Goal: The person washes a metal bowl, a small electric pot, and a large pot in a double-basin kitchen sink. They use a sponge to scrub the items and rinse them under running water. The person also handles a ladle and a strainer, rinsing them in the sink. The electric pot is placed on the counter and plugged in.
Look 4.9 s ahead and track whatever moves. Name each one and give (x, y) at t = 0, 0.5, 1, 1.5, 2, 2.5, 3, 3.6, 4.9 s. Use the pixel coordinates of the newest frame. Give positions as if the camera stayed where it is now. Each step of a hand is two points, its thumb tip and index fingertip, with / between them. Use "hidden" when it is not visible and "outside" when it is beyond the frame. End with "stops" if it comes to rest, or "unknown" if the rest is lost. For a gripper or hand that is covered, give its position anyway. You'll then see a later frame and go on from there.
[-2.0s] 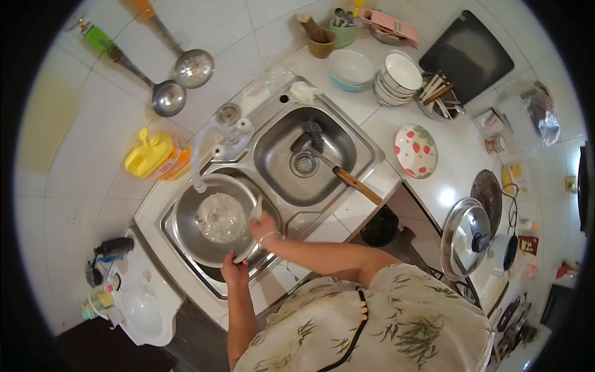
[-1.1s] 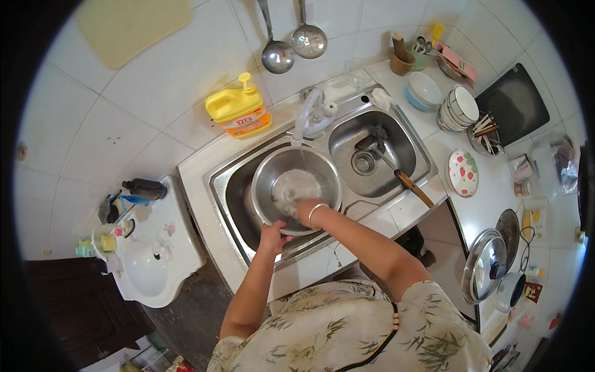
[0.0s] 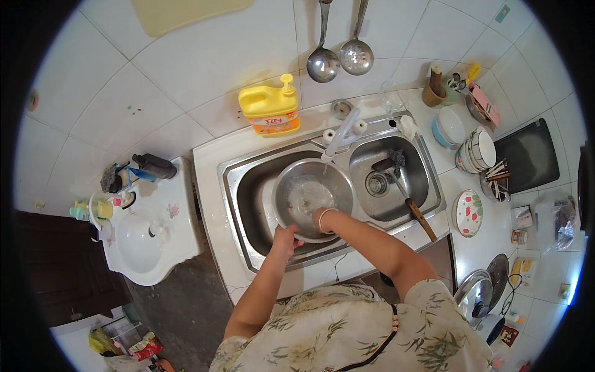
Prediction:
stainless steel bowl: (313, 199) (317, 203) (296, 189) (299, 188) (296, 192) (297, 194) (309, 197) (313, 195) (300, 187)
gray-green sponge pad: (312, 214) (285, 173) (330, 206) (335, 168) (333, 195) (313, 205) (322, 197) (304, 192) (303, 225)
left hand: (296, 226)/(293, 225) (296, 230)/(292, 229) (299, 224)/(295, 219) (277, 213)/(279, 215) (282, 217)/(290, 220) (292, 227)/(295, 229) (299, 228)/(302, 231) (302, 227)/(305, 229) (283, 214)/(283, 211)
right hand: (321, 226)/(319, 222) (291, 183)/(281, 175) (326, 206)/(327, 204) (334, 176)/(336, 173) (330, 201)/(330, 197) (323, 201)/(315, 185) (325, 143)/(325, 132) (312, 213)/(300, 199) (315, 228)/(312, 226)

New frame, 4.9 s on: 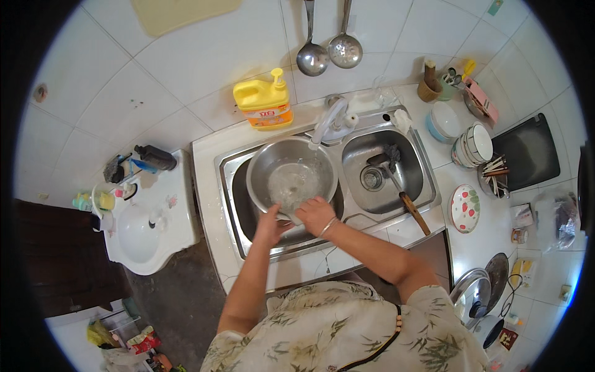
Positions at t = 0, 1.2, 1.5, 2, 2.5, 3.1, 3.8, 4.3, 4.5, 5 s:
stainless steel bowl: (292, 179) (300, 195) (287, 192) (287, 198) (332, 210) (399, 220) (413, 214) (430, 219) stops
gray-green sponge pad: (293, 215) (328, 168) (327, 191) (329, 194) (370, 227) (425, 242) (440, 234) (448, 241) stops
left hand: (275, 205)/(276, 203) (279, 221)/(278, 212) (269, 221)/(271, 219) (270, 228)/(272, 224) (305, 237)/(305, 227) (373, 240)/(373, 232) (387, 226)/(374, 212) (395, 230)/(403, 209) (415, 241)/(426, 224) (465, 333)/(473, 326)
right hand: (306, 219)/(303, 217) (328, 176)/(333, 166) (323, 199)/(331, 186) (331, 201)/(339, 182) (372, 230)/(386, 214) (428, 245)/(440, 235) (427, 239)/(442, 225) (429, 251)/(440, 234) (436, 268)/(448, 254) (476, 343)/(481, 341)

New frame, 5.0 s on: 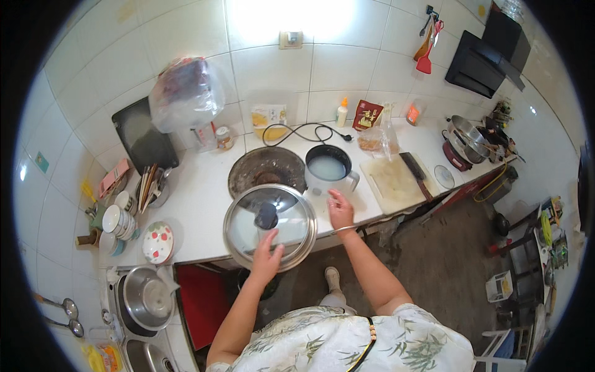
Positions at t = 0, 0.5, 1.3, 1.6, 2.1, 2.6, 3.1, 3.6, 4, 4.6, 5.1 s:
small white electric pot with black interior: (328, 169) (323, 174) (312, 190) (314, 190) (316, 186) (314, 188) (315, 187) (317, 184) (311, 186) (324, 179) (265, 286)
black power cord: (305, 132) (305, 132) (315, 151) (313, 152) (316, 152) (316, 150) (317, 150) (318, 149) (320, 149) (315, 137) (315, 137)
left hand: (280, 246)/(275, 231) (345, 196)/(340, 192) (334, 206)/(330, 210) (334, 206)/(330, 209) (335, 200)/(331, 206) (334, 201)/(330, 207) (335, 201)/(329, 207) (336, 198)/(330, 204) (332, 199)/(326, 204) (343, 201)/(335, 202) (299, 312)/(288, 319)
right hand: (327, 201)/(327, 193) (353, 184)/(349, 182) (339, 186)/(336, 185) (340, 186)/(340, 185) (340, 186)/(339, 184) (336, 189)/(337, 186) (339, 188)/(339, 185) (341, 185)/(342, 183) (343, 172)/(342, 170) (344, 137)/(329, 151) (279, 235)/(263, 247)

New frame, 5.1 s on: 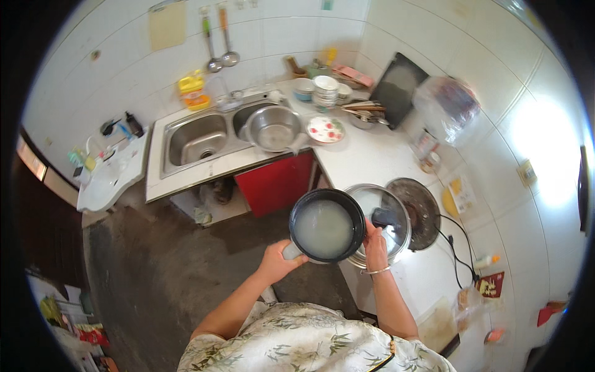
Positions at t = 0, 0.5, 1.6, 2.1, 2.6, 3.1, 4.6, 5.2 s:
stainless steel bowl: (274, 128) (274, 128) (274, 128) (274, 128) (274, 128) (274, 128) (281, 142) (275, 133)
small white electric pot with black interior: (326, 226) (197, 170) (170, 135) (168, 137) (166, 131) (170, 130) (215, 123) (210, 125)
left hand: (307, 258)/(297, 250) (191, 196)/(187, 196) (166, 145)/(160, 148) (163, 145)/(156, 148) (165, 142)/(157, 141) (172, 141)/(169, 137) (204, 137)/(199, 139) (200, 138)/(193, 139)
right hand: (380, 226)/(362, 217) (234, 144)/(224, 154) (221, 116)/(216, 128) (229, 121)/(223, 132) (228, 121)/(221, 132) (229, 122)/(222, 133) (308, 140)/(317, 140) (290, 146)/(294, 150)

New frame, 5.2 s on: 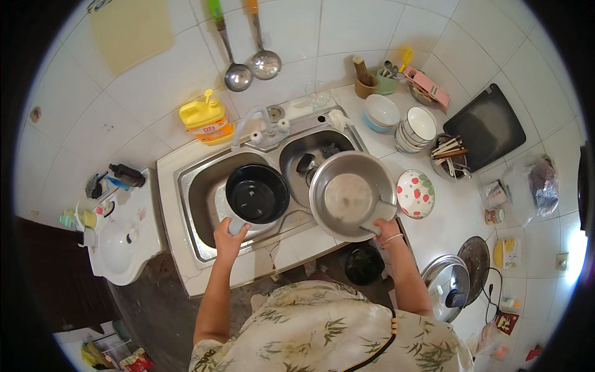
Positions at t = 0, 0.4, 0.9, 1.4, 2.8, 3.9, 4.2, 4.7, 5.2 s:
stainless steel bowl: (352, 196) (323, 159) (303, 147) (292, 153) (371, 208) (366, 199) stops
gray-green sponge pad: (379, 217) (358, 185) (337, 176) (333, 181) (366, 243) (242, 188) (240, 207) (240, 187) (214, 205)
small white electric pot with black interior: (256, 196) (256, 197) (260, 198) (270, 201) (255, 208) (234, 206) (238, 201) (237, 193) (241, 195)
left hand: (248, 225)/(235, 224) (248, 226)/(237, 224) (253, 224)/(245, 218) (260, 226)/(252, 223) (242, 235)/(234, 233) (227, 236)/(218, 236) (233, 231)/(224, 233) (235, 224)/(225, 227) (237, 225)/(227, 227)
right hand: (375, 219)/(377, 218) (351, 189)/(358, 180) (333, 177)/(337, 169) (328, 183)/(336, 170) (369, 236)/(359, 237) (251, 200)/(242, 191) (249, 216)/(245, 215) (252, 199)/(250, 196) (217, 206)/(215, 205)

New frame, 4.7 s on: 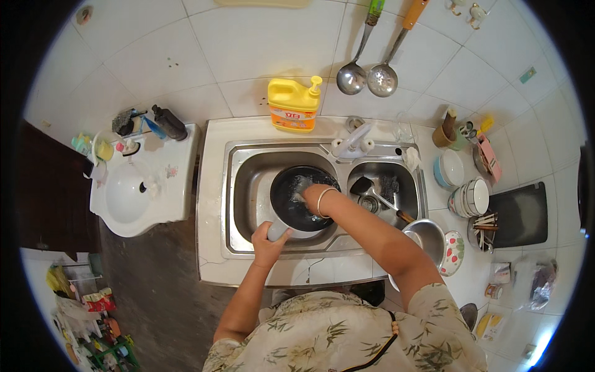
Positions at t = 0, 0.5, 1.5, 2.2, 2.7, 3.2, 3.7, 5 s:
gray-green sponge pad: (301, 190) (275, 203) (320, 184) (305, 212) (295, 240) (309, 240) (292, 202) (304, 240)
small white electric pot with black interior: (303, 199) (305, 201) (295, 201) (305, 222) (307, 219) (307, 222) (306, 219) (315, 222)
left hand: (291, 231)/(277, 229) (290, 230)/(277, 229) (283, 232)/(276, 231) (289, 240)/(287, 241) (290, 239)/(284, 246) (287, 240)/(285, 247) (288, 240)/(283, 248) (292, 235)/(279, 241)
right hand: (312, 207)/(309, 202) (281, 207)/(276, 204) (320, 189)/(326, 185) (316, 217)/(310, 209) (302, 248)/(300, 247) (312, 250)/(313, 249) (298, 196)/(293, 199) (309, 246)/(309, 244)

